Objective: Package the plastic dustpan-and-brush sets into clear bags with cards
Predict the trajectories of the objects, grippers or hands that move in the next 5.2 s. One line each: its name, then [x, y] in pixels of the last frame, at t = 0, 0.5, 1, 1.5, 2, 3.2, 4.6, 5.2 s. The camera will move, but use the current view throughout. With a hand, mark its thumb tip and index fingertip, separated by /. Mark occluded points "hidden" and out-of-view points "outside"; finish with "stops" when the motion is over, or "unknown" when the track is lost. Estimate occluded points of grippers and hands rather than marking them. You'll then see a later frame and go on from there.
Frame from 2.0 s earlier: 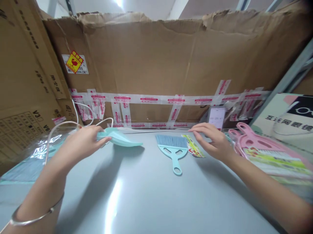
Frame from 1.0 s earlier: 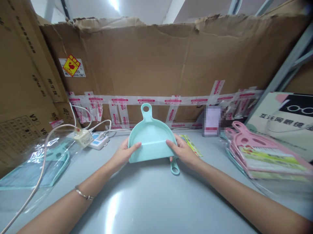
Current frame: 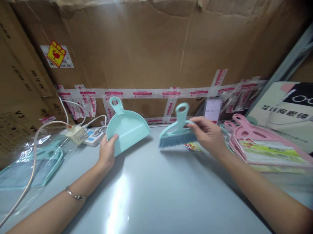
teal plastic dustpan: [126, 130] [138, 142] [149, 145] [153, 147] [151, 150] [148, 146] [142, 142] [138, 137]
teal hand brush: [179, 132] [154, 140] [149, 144] [153, 146] [150, 149] [148, 146] [141, 139] [138, 135]
yellow-green printed card: [193, 146] [193, 146] [193, 146] [193, 146] [193, 146] [193, 146] [185, 141] [146, 145]
left hand: [120, 133]/[117, 129] [133, 139]/[134, 132] [144, 147]/[139, 136] [142, 147]/[141, 138] [142, 145]/[142, 141] [139, 142]/[139, 137] [133, 138]/[131, 135] [136, 138]/[132, 134]
right hand: [187, 125]/[186, 126] [163, 127]/[163, 130] [160, 130]/[163, 133] [158, 132]/[160, 137] [155, 135]/[159, 140] [147, 128]/[148, 132] [177, 134]/[173, 122] [147, 138]/[155, 127]

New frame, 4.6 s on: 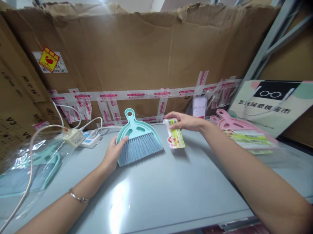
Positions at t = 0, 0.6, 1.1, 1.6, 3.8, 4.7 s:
teal plastic dustpan: [138, 140] [134, 135] [134, 134] [136, 134] [148, 123] [162, 135]
teal hand brush: [137, 136] [134, 133] [133, 132] [135, 132] [147, 120] [161, 132]
yellow-green printed card: [175, 134] [141, 139] [142, 138] [141, 141] [151, 128] [169, 138]
clear plastic bag: [28, 156] [28, 156] [28, 156] [28, 156] outside [129, 146]
left hand: [129, 136]/[127, 135] [132, 136]/[129, 132] [131, 138]/[126, 132] [131, 137]/[127, 133] outside [120, 152]/[121, 148]
right hand: [169, 129]/[165, 119] [143, 135]/[150, 124] [155, 126]/[165, 119] [149, 132]/[149, 134] [152, 128]/[153, 123] [169, 137]/[167, 130]

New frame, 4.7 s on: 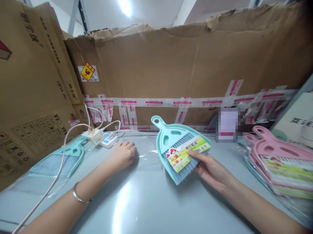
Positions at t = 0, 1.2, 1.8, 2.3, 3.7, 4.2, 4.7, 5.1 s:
teal plastic dustpan: [179, 147] [172, 154] [177, 148] [175, 149] [165, 143] [162, 143] [162, 146] [161, 148]
teal hand brush: [178, 143] [171, 148] [174, 144] [172, 144] [164, 141] [161, 140] [161, 144] [160, 145]
yellow-green printed card: [188, 153] [179, 162] [182, 157] [180, 157] [166, 147] [164, 146] [165, 150] [165, 153]
clear plastic bag: [143, 153] [158, 138] [166, 135] [171, 141] [165, 146] [163, 146] [162, 148] [162, 150]
left hand: [134, 156]/[135, 153] [165, 157]/[164, 162] [147, 141]/[151, 144] [168, 163]/[167, 159] [155, 154]/[153, 160] [153, 154]/[149, 160] [161, 174]/[162, 169] [152, 167]/[145, 169]
right hand: [187, 151]/[186, 142] [176, 160]/[176, 156] [182, 154]/[182, 148] [180, 155]/[181, 150] [182, 151]/[186, 157] [181, 157]/[177, 151] [180, 154]/[178, 155] [180, 153]/[178, 155]

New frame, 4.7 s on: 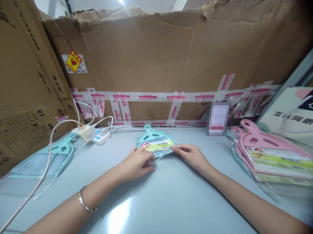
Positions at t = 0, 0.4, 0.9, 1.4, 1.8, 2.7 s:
teal plastic dustpan: [155, 141] [153, 144] [156, 145] [155, 126] [158, 135] [156, 144]
teal hand brush: [154, 139] [153, 141] [155, 142] [154, 122] [159, 132] [156, 141]
yellow-green printed card: [158, 146] [157, 148] [159, 148] [157, 133] [157, 146] [158, 155]
clear plastic bag: [156, 143] [155, 146] [157, 147] [155, 128] [157, 136] [157, 145]
left hand: [154, 169]/[155, 164] [144, 162]/[137, 165] [144, 187]/[143, 143] [138, 139]/[137, 142] [141, 141]/[131, 137] [144, 143]/[146, 142]
right hand: [172, 149]/[170, 149] [172, 148]/[170, 150] [177, 143]/[176, 143] [179, 142]/[177, 143] [172, 143]/[179, 137] [169, 145]/[168, 142]

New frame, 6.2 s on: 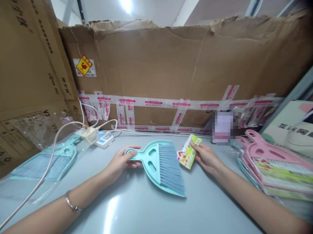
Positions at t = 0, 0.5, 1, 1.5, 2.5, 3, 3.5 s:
teal plastic dustpan: [160, 166] [161, 170] [148, 172] [128, 151] stops
teal hand brush: [159, 164] [160, 167] [157, 153] [165, 154] [159, 153] stops
bagged teal dustpan-and-brush set: [49, 162] [49, 162] [49, 162] [49, 162] hidden hidden [88, 159]
left hand: [139, 151]/[140, 148] [137, 149]/[138, 150] [132, 160]/[131, 153] [114, 159]/[123, 162] unknown
right hand: [187, 144]/[188, 144] [152, 164]/[150, 158] [158, 152]/[157, 154] [173, 159]/[166, 163] [167, 161]/[156, 161] [161, 164]/[150, 164] [156, 147]/[151, 139]

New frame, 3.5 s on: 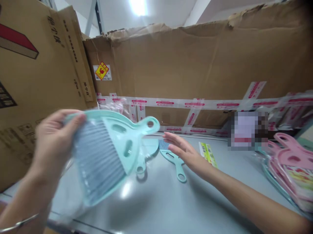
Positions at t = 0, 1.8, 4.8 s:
bagged teal dustpan-and-brush set: [108, 151] [152, 162] [69, 156]
left hand: [81, 120]/[86, 121] [129, 150]/[133, 151] [83, 118]/[79, 121]
right hand: [168, 145]/[163, 137] [172, 142]/[173, 148] [188, 135]/[186, 136]

